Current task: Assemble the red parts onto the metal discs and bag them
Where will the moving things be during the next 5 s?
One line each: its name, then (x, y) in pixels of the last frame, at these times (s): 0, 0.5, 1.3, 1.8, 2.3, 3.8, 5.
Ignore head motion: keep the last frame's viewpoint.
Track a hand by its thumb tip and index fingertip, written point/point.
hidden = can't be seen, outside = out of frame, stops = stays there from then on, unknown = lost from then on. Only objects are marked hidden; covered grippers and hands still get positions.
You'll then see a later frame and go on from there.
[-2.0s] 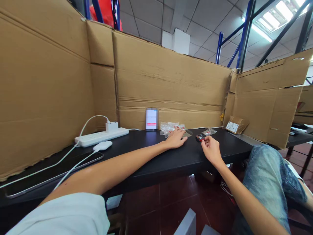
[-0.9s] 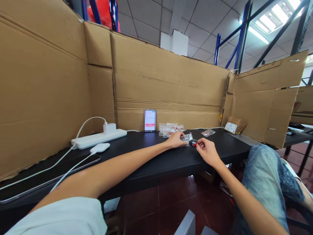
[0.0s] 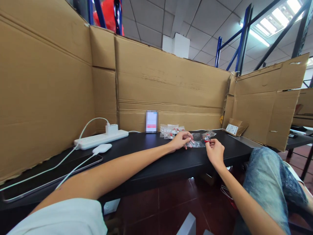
metal disc with red part fitted: (206, 139) (202, 140) (199, 142) (197, 142) (195, 144) (202, 153) (198, 154)
clear plastic zip bag: (197, 140) (196, 141) (194, 145) (194, 146) (194, 145) (201, 151) (198, 153)
left hand: (195, 139)/(193, 139) (195, 139)/(195, 138) (199, 144)/(199, 141) (200, 146)/(202, 143) (199, 140)/(199, 139) (198, 140)/(200, 141) (202, 145)/(199, 147)
right hand: (208, 142)/(208, 143) (204, 143)/(204, 144) (202, 145)/(202, 146) (200, 145)/(202, 144) (201, 142)/(200, 142) (207, 141)/(205, 142) (200, 145)/(201, 145)

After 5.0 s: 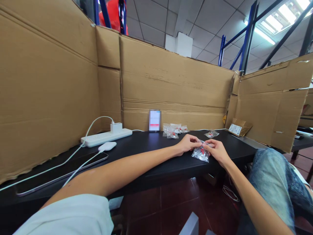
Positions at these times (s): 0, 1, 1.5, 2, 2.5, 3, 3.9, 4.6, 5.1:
metal disc with red part fitted: (201, 153) (193, 143) hidden hidden hidden hidden hidden hidden hidden
clear plastic zip bag: (201, 153) (193, 142) (183, 132) (176, 131) (183, 133) stops
clear plastic zip bag: (212, 134) (212, 134) (212, 134) (211, 133) (204, 136) (205, 138) (206, 139) (203, 138) (205, 136)
shiny metal disc: hidden hidden hidden hidden hidden (204, 140) (207, 143) (216, 139) (213, 141)
shiny metal disc: hidden hidden hidden hidden hidden (205, 138) (208, 141) (216, 138) (213, 140)
small red plastic part: hidden hidden hidden hidden hidden hidden (207, 142) (216, 139) (212, 141)
left hand: (204, 144)/(202, 146) (191, 137)/(190, 139) (180, 129)/(180, 129) (188, 132)/(190, 132) (201, 139)/(198, 139) (204, 138)/(203, 136) (208, 139)/(204, 137) (199, 136)/(198, 138) (207, 139)/(206, 131)
right hand: (203, 145)/(204, 145) (209, 144)/(208, 145) (204, 145)/(207, 145) (200, 140)/(206, 135) (201, 148)/(198, 142) (210, 139)/(209, 139) (210, 141)/(210, 143) (218, 136)/(220, 140) unknown

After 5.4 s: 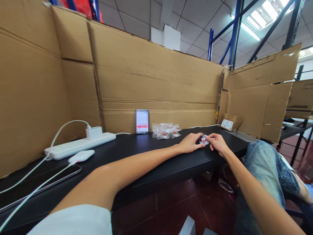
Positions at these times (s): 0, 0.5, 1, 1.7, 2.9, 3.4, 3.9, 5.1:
shiny metal disc: (205, 139) (207, 141) (205, 141) hidden hidden hidden hidden (209, 144)
small red plastic part: (203, 140) (189, 132) (192, 134) (197, 137) hidden (202, 138) (207, 140) hidden
left hand: (206, 146)/(206, 137) (197, 131)/(194, 135) (200, 131)/(200, 137) (202, 142)/(205, 138) (203, 143)/(200, 145) (202, 143)/(203, 142) (200, 143)/(201, 142) (206, 146)/(209, 145)
right hand: (204, 136)/(208, 140) (211, 140)/(211, 141) (200, 138)/(201, 136) (202, 140)/(201, 141) (206, 138)/(206, 139) (209, 139)/(208, 140) (208, 141)/(207, 142) (216, 133)/(217, 135)

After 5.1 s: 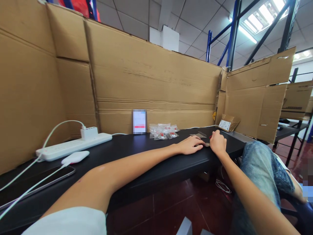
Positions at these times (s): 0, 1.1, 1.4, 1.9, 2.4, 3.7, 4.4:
small red plastic part: hidden hidden (208, 140) (202, 143) (203, 139) (197, 137) (198, 137)
left hand: (203, 147)/(207, 146) (194, 138)/(194, 138) (192, 137)/(192, 137) (191, 139)/(193, 138) (195, 137)/(195, 139) (197, 136)/(196, 136) (196, 133)/(197, 135)
right hand: (214, 134)/(214, 135) (209, 140)/(209, 142) (210, 141)/(210, 141) (202, 144)/(200, 144) (206, 140)/(202, 139) (199, 137)/(196, 137) (201, 136)/(199, 137)

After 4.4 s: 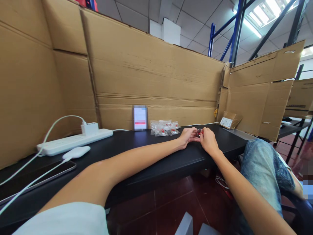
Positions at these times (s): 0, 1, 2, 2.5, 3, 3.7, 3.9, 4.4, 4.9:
shiny metal disc: (199, 132) (198, 135) (194, 133) (194, 134) (196, 136) (196, 139) stops
shiny metal disc: hidden hidden hidden hidden (206, 142) (199, 131) stops
small red plastic part: (201, 139) (201, 139) (201, 139) (201, 139) (201, 139) (201, 139) (209, 137) (198, 132) (200, 132)
right hand: (202, 133)/(200, 134) (200, 133)/(197, 131) (200, 135)/(199, 129) (206, 136)/(207, 136) (208, 139)/(208, 139) (212, 137)/(212, 136) (212, 138)/(211, 138) (200, 131)/(197, 131) (200, 132)/(198, 132)

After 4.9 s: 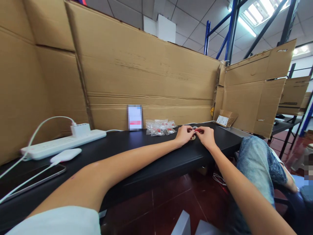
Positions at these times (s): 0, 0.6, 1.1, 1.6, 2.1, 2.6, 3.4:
left hand: (195, 131)/(196, 132) (196, 131)/(199, 133) (195, 131)/(199, 132) (194, 131)/(195, 133) (195, 131)/(196, 133) (190, 131)/(191, 131) (191, 136)/(191, 133)
right hand: (196, 131)/(194, 131) (199, 131)/(198, 133) (199, 131)/(197, 133) (194, 132)/(194, 130) (197, 133)/(199, 133) (198, 132)/(198, 131) (201, 129)/(201, 130)

